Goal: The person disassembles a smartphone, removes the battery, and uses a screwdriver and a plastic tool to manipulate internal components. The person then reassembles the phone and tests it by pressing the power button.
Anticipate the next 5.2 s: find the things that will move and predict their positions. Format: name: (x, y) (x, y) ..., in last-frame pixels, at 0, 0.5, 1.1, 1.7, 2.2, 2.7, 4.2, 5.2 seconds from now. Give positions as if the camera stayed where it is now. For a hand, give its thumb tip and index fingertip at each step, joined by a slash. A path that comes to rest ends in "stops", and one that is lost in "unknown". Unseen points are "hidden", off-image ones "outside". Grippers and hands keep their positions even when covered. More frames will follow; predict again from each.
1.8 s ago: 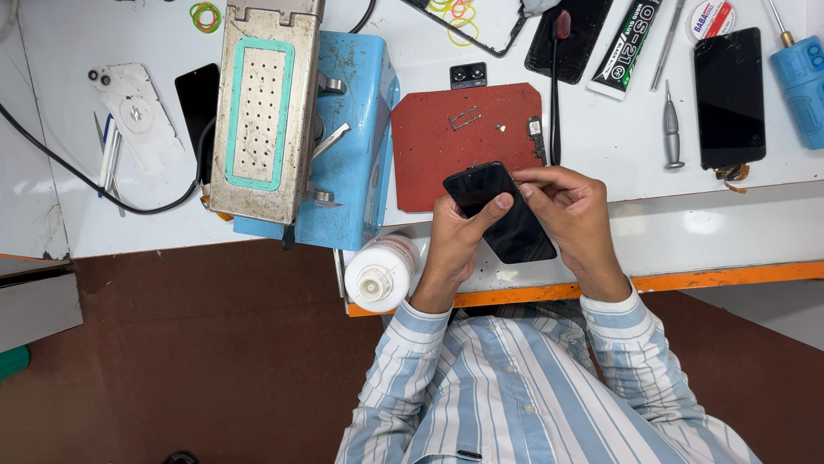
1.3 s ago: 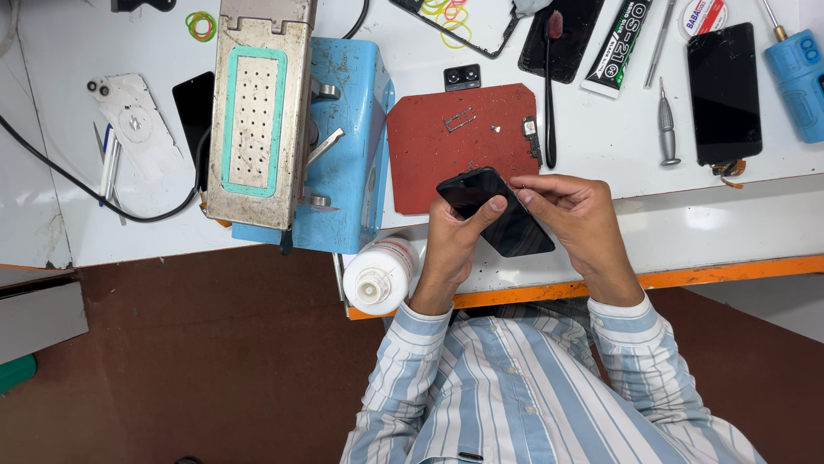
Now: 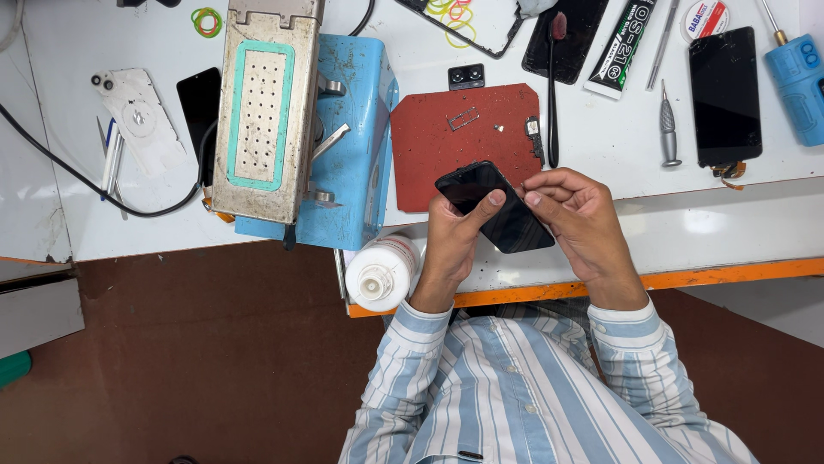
black smartphone with open back: (494, 208) (495, 208) (494, 204) (488, 191) (482, 182) (479, 192) (487, 222) (492, 210)
left hand: (499, 197)/(496, 195) (499, 200)/(498, 195) (497, 191)/(496, 188) (488, 175)/(488, 174) (483, 164)/(484, 164) (474, 188)/(472, 182) (492, 215)/(490, 206) (503, 193)/(502, 186)
right hand: (531, 197)/(527, 184) (530, 196)/(524, 180) (531, 187)/(527, 181) (528, 172)/(525, 168) (520, 162)/(521, 157) (523, 174)/(523, 167) (519, 225)/(519, 220) (527, 203)/(528, 202)

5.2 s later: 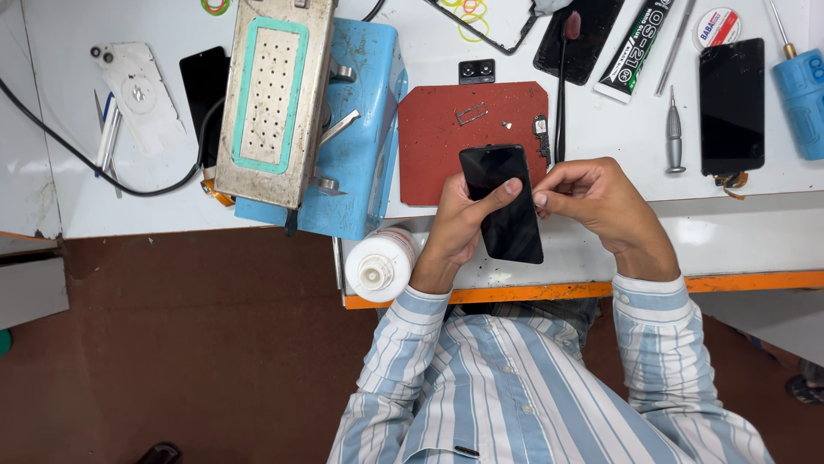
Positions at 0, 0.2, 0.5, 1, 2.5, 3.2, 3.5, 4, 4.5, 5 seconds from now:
left hand: (514, 186)/(513, 180) (518, 183)/(519, 181) (522, 181)/(524, 178) (523, 183)/(525, 180) (519, 185)/(520, 183) (520, 185)/(520, 181) (520, 184)/(520, 180) (522, 182)/(522, 178) (517, 174)/(524, 175) (507, 163)/(527, 172)

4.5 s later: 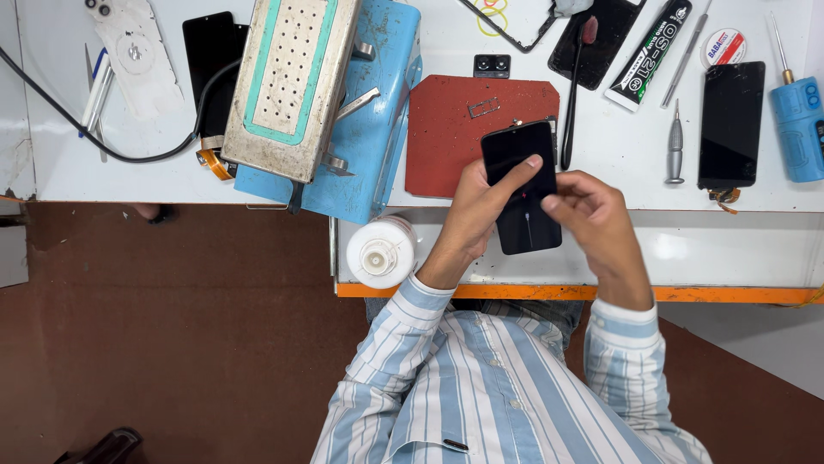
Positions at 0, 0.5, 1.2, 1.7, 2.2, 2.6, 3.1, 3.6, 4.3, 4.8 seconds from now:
black smartphone with open back: (521, 188) (530, 189) (525, 175) (495, 172) (507, 184) (516, 190) (521, 200) stops
white phone battery with yellow edge: hidden hidden hidden (503, 184) (511, 204) (513, 213) (517, 220) (511, 215) (508, 222) (515, 216)
left hand: (534, 164)/(539, 168) (526, 153)/(542, 165) (518, 147)/(525, 140) (432, 141)/(522, 101) (448, 147)/(555, 131) (471, 175)/(552, 161) (486, 170)/(556, 177) (490, 168)/(543, 185) (504, 174)/(541, 202) (490, 164)/(545, 191)
right hand: (548, 199)/(544, 185) (545, 205)/(545, 187) (578, 217)/(582, 189) (482, 257)/(499, 214) (547, 204)/(561, 193) (546, 185)/(549, 167) (545, 196)/(567, 183) (519, 196)/(524, 181) (525, 199)/(529, 180) (530, 193)/(536, 178)

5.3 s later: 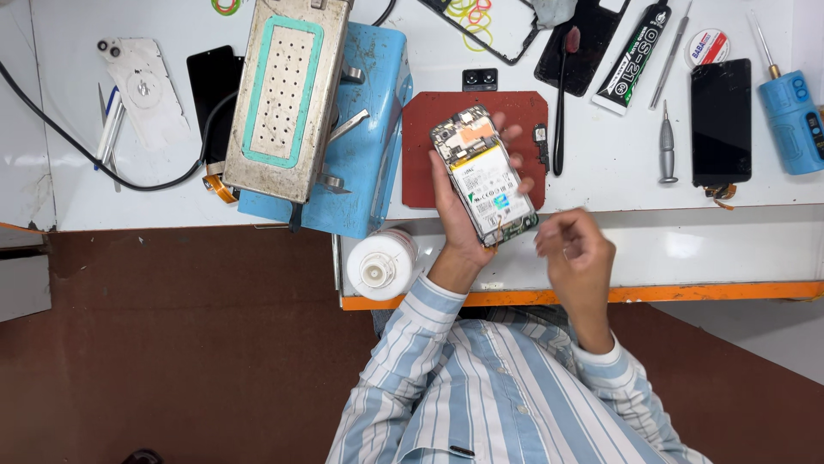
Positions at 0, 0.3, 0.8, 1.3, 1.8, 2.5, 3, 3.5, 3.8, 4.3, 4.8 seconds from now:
black smartphone with open back: (484, 177) (471, 174) (458, 187) (476, 186) (500, 199) (484, 184) (484, 186) (488, 189) (498, 191) (506, 189) (482, 193)
white phone battery with yellow edge: (491, 189) (482, 186) (467, 199) (483, 201) (500, 220) (491, 200) (490, 202) (496, 204) (504, 209) (513, 202) (492, 209)
left hand: (428, 150)/(496, 118) (413, 166)/(468, 114) (407, 176)/(454, 134) (425, 165)/(487, 134) (462, 186)/(510, 186) (443, 164)/(501, 144) (450, 179)/(497, 148) (463, 192)/(492, 148) (476, 201)/(499, 149) (485, 192)/(514, 155) (438, 177)/(494, 148)
right hand: (545, 224)/(545, 228) (503, 244)/(508, 240) (547, 109)/(554, 108) (531, 152)/(537, 140) (513, 189)/(527, 166) (494, 232)/(507, 205) (490, 233)/(501, 210) (497, 236)/(507, 216) (501, 242)/(519, 216) (511, 244)/(521, 230) (580, 182)/(586, 170)

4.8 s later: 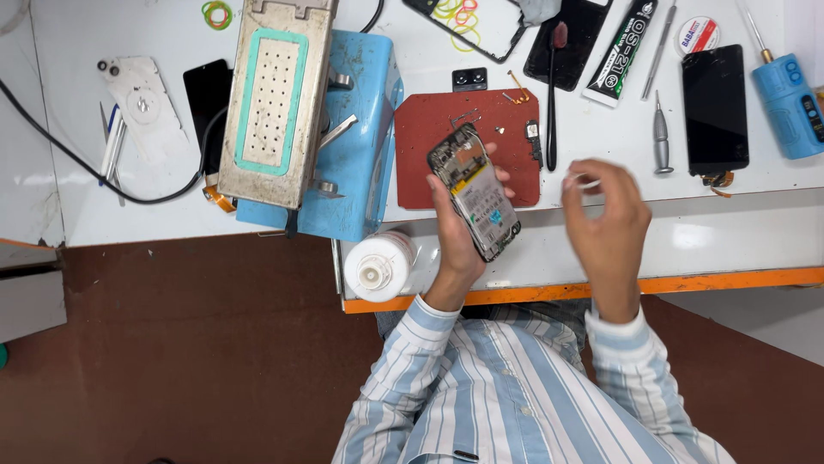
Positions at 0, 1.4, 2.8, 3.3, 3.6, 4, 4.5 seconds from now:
black smartphone with open back: (474, 192) (468, 183) (461, 191) (455, 193) (460, 190) (465, 184) (474, 183)
white phone battery with yellow edge: (484, 208) (476, 196) (475, 200) (472, 198) (477, 196) (481, 191) (491, 191)
slim silver craft knife: (659, 52) (669, 161) (508, 292) (499, 282) (509, 278) (555, 287) (642, 77)
left hand: (429, 177)/(483, 147) (418, 170)/(484, 142) (425, 204)/(459, 149) (441, 194)/(432, 158) (474, 205)/(433, 149) (489, 192)/(429, 143) (489, 188)/(458, 142)
right hand: (570, 177)/(576, 164) (656, 144)/(628, 157) (481, 285)/(492, 262) (478, 278)/(484, 259) (492, 271)/(496, 252) (525, 262)/(530, 246) (641, 142)/(639, 105)

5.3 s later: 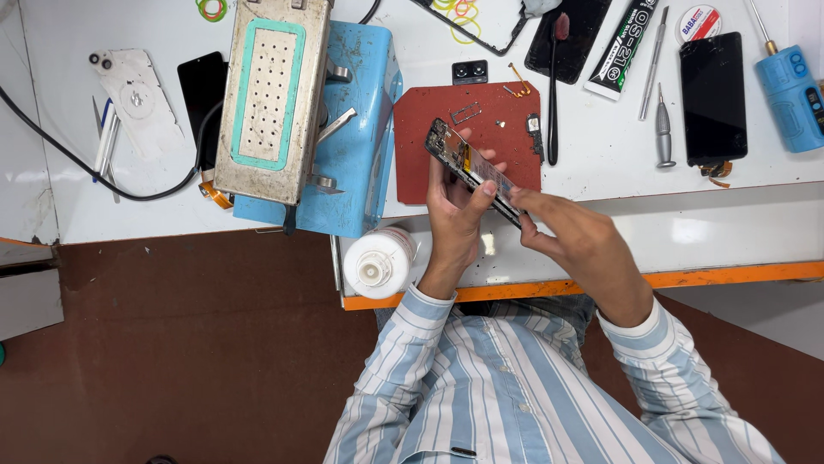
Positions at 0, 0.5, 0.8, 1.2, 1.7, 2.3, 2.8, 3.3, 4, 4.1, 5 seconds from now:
black smartphone with open back: (479, 175) (478, 178) (463, 181) (474, 181) (476, 186) (479, 190) (492, 187) (505, 190) (509, 192) (491, 192) (468, 185)
white phone battery with yellow edge: (492, 180) (515, 163) (599, 126) (607, 122) stops
left hand: (495, 185)/(463, 135) (489, 190)/(470, 136) (439, 169)/(468, 128) (439, 156)/(489, 123) (440, 153)/(496, 136) (440, 157)/(496, 142) (444, 152)/(504, 131) (456, 152)/(518, 131) (452, 158)/(528, 132) (441, 164)/(503, 138) (491, 226)/(453, 170)
right hand: (522, 227)/(518, 199) (538, 189)/(542, 169) (607, 148)/(631, 130) (600, 136)/(602, 138) (501, 259)/(492, 237) (508, 255)/(497, 239) (510, 249)/(509, 232) (516, 247)/(516, 226) (523, 254)/(551, 222) (514, 247)/(533, 215) (628, 124)/(630, 123)

